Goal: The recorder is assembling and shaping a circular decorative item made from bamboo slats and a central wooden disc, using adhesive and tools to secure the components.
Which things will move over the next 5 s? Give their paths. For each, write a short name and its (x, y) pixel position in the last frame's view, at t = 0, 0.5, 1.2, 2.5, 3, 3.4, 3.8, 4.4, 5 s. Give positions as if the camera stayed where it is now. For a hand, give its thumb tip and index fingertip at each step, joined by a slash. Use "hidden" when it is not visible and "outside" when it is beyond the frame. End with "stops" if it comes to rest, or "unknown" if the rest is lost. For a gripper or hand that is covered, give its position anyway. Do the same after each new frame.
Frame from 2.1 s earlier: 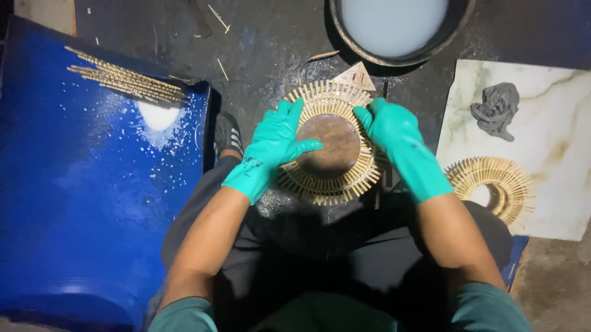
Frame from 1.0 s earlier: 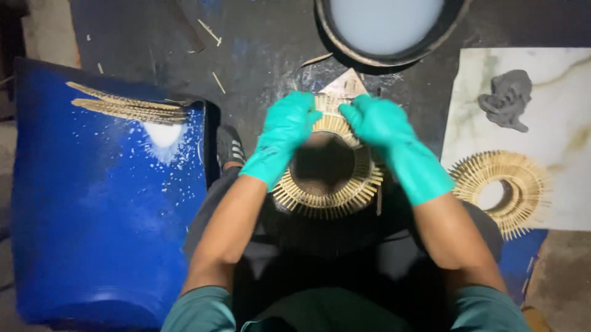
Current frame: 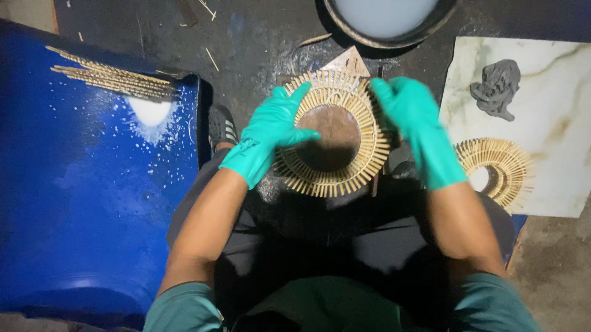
large spoked bamboo ring: (330, 135) (331, 127) (333, 119) (330, 130) (332, 127) (332, 123) (331, 120) (321, 127) (328, 132)
brown wooden disc: (328, 137) (330, 130) (332, 122) (331, 133) (331, 129) (333, 126) (330, 123) (320, 128) (326, 134)
left hand: (315, 137)/(308, 81) (314, 136)/(301, 77) (316, 134)/(288, 82) (323, 146)/(306, 86) (322, 138)/(294, 81) (317, 133)/(285, 83) (317, 135)/(281, 85) (261, 126)/(271, 131) (294, 130)/(264, 106)
right hand: (373, 82)/(386, 95) (365, 99)/(382, 101) (370, 109)/(388, 132) (362, 99)/(382, 107) (373, 119)/(397, 141) (381, 120)/(403, 127) (372, 118)/(388, 120) (446, 121)/(444, 122) (405, 113)/(413, 121)

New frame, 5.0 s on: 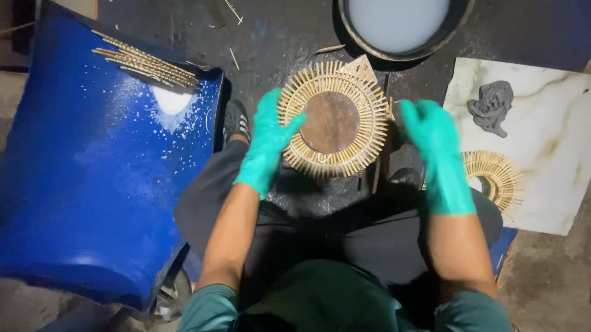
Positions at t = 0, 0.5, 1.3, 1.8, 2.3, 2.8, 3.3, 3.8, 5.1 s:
large spoked bamboo ring: (331, 120) (336, 125) (339, 122) (334, 119) (387, 131) (364, 110) (326, 106) (317, 106) (324, 103)
brown wooden disc: (329, 122) (337, 127) (338, 125) (335, 121) (383, 124) (363, 109) (326, 105) (316, 107) (326, 101)
long dark metal bar: (380, 136) (380, 136) (380, 136) (380, 136) (375, 131) (371, 127) (367, 124) (373, 118) (401, 202)
left hand: (298, 115)/(273, 92) (331, 133)/(295, 98) (296, 107)/(272, 93) (267, 101)/(283, 113) (385, 153)/(394, 134) (363, 115)/(367, 98) (337, 136)/(337, 85) (321, 142)/(329, 95) (343, 134)/(334, 79)
right hand: (403, 102)/(411, 113) (368, 98)/(389, 100) (418, 85)/(425, 104) (379, 109)/(391, 112) (410, 99)/(386, 106) (409, 109)/(409, 116) (367, 121)/(375, 117) (365, 120)/(374, 119) (405, 183)/(407, 163)

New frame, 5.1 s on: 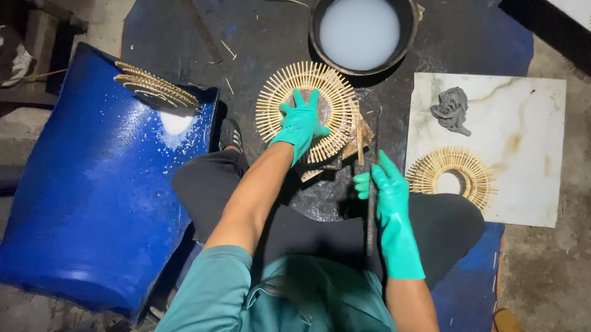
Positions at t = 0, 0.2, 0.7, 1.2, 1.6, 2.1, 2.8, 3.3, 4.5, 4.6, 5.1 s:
long dark metal bar: (374, 183) (369, 183) (365, 166) (363, 179) (364, 178) (360, 177) (365, 178) stops
left hand: (324, 137)/(313, 92) (326, 133)/(320, 91) (324, 135)/(330, 92) (325, 128)/(330, 100) (324, 128)/(326, 88) (328, 128)/(331, 99) (324, 131)/(329, 95) (328, 131)/(328, 91) (328, 131)/(331, 91) (332, 131)/(331, 95) (329, 133)/(329, 89)
right hand: (376, 166)/(378, 152) (367, 167)/(363, 158) (368, 160)/(365, 150) (360, 162)/(358, 152) (361, 162)/(360, 153) (365, 159)/(368, 148) (362, 160)/(363, 151) (365, 159)/(369, 149) (363, 161)/(364, 151) (370, 158)/(374, 150) (364, 159)/(365, 151)

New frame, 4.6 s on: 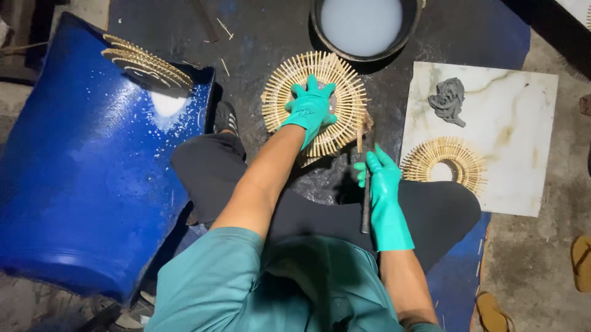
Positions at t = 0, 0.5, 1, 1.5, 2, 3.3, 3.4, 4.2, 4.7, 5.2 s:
left hand: (334, 124)/(334, 87) (330, 126)/(332, 80) (332, 123)/(335, 85) (328, 126)/(335, 82) (328, 124)/(334, 87) (322, 129)/(326, 80) (321, 130)/(327, 83) (318, 129)/(324, 81) (323, 126)/(327, 85) (316, 129)/(319, 78)
right hand: (372, 154)/(375, 145) (366, 155)/(367, 146) (367, 154)/(368, 144) (370, 152)/(373, 142) (366, 154)/(366, 144) (364, 155)/(363, 146) (367, 154)/(368, 145) (368, 152)/(370, 142) (364, 154)/(364, 144) (362, 155)/(362, 145)

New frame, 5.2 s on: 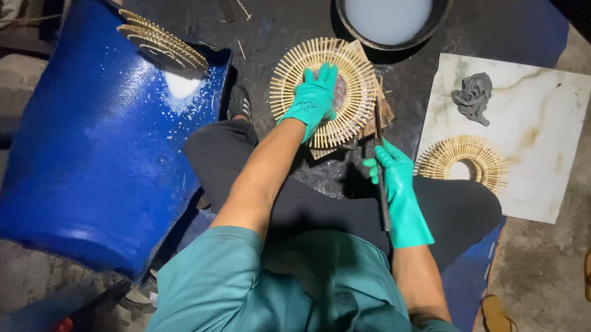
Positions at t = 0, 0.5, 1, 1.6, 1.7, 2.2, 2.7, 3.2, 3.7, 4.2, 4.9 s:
large spoked bamboo ring: (322, 92) (323, 89) (325, 88) (325, 88) (326, 89) (326, 89) (325, 86) (324, 84) (324, 85) (327, 86) (333, 84)
left hand: (329, 120)/(335, 68) (332, 115)/(333, 70) (328, 117)/(326, 65) (331, 110)/(328, 67) (328, 110)/(330, 66) (326, 105)/(336, 71) (325, 108)/(339, 75) (325, 98)/(341, 75) (326, 106)/(319, 61) (328, 107)/(320, 67) (328, 104)/(317, 60)
right hand: (376, 149)/(376, 139) (380, 146)/(382, 136) (377, 148)/(377, 138) (380, 146)/(382, 137) (377, 147)/(378, 137) (379, 145)/(381, 135) (377, 145)/(378, 135) (377, 144)/(381, 134) (375, 144)/(375, 134) (375, 146)/(372, 138) (383, 138)/(383, 128)

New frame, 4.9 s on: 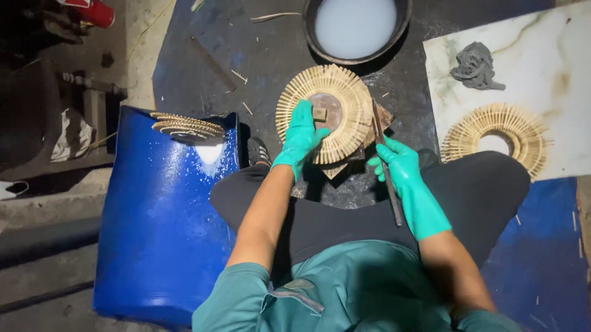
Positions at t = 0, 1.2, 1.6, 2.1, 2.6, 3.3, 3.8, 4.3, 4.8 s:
large spoked bamboo ring: (324, 113) (313, 110) (314, 113) (313, 113) (312, 111) (316, 102) (317, 90) (332, 28) (452, 60)
brown wooden disc: (322, 113) (312, 110) (313, 113) (311, 113) (310, 111) (315, 101) (317, 102) hidden hidden
long dark metal bar: (386, 164) (384, 155) (384, 156) (384, 154) (378, 151) (375, 79) (336, 70) (466, 116) (513, 167)
left hand: (327, 132)/(303, 100) (321, 129)/(300, 105) (319, 131)/(300, 103) (315, 133)/(300, 102) (311, 129)/(297, 106) (289, 130)/(288, 123) (290, 126)/(289, 119) (290, 99)/(288, 84) (371, 111)/(369, 95)
right hand: (382, 146)/(382, 136) (373, 142)/(372, 133) (374, 140)/(373, 131) (372, 137)/(371, 130) (371, 136)/(373, 124) (358, 90)/(359, 79) (320, 79)/(316, 72) (459, 89)/(449, 88) (520, 145)/(510, 147)

